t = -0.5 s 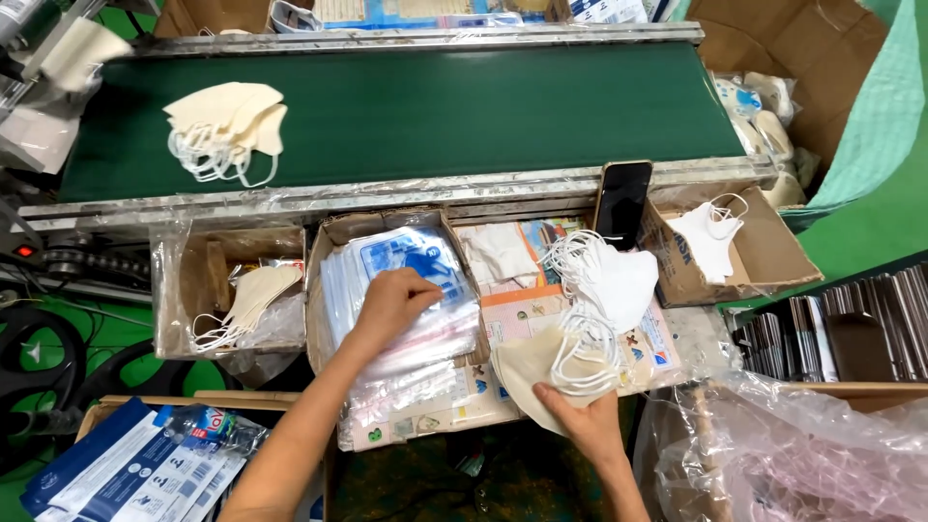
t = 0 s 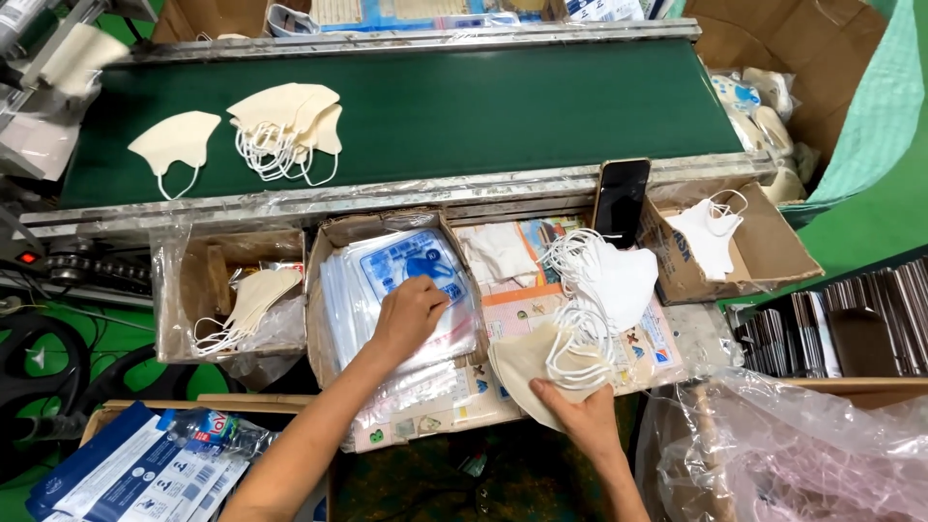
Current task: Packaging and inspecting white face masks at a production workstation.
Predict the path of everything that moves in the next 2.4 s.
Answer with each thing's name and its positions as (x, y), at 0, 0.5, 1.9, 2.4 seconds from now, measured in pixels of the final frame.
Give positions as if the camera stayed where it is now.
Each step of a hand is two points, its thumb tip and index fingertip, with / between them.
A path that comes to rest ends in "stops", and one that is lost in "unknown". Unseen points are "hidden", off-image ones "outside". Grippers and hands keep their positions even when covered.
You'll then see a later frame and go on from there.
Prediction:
stack of cream face masks: (548, 370) (546, 343) (579, 358) (556, 351)
clear plastic bag with blue print: (416, 290) (489, 309) (548, 355) (548, 349)
left hand: (446, 303)/(444, 302) (488, 309)/(491, 302) (527, 368)/(537, 290) (557, 388)/(567, 357)
right hand: (537, 387)/(543, 374) (531, 367)/(547, 339) (588, 376)/(587, 357) (571, 370)/(576, 355)

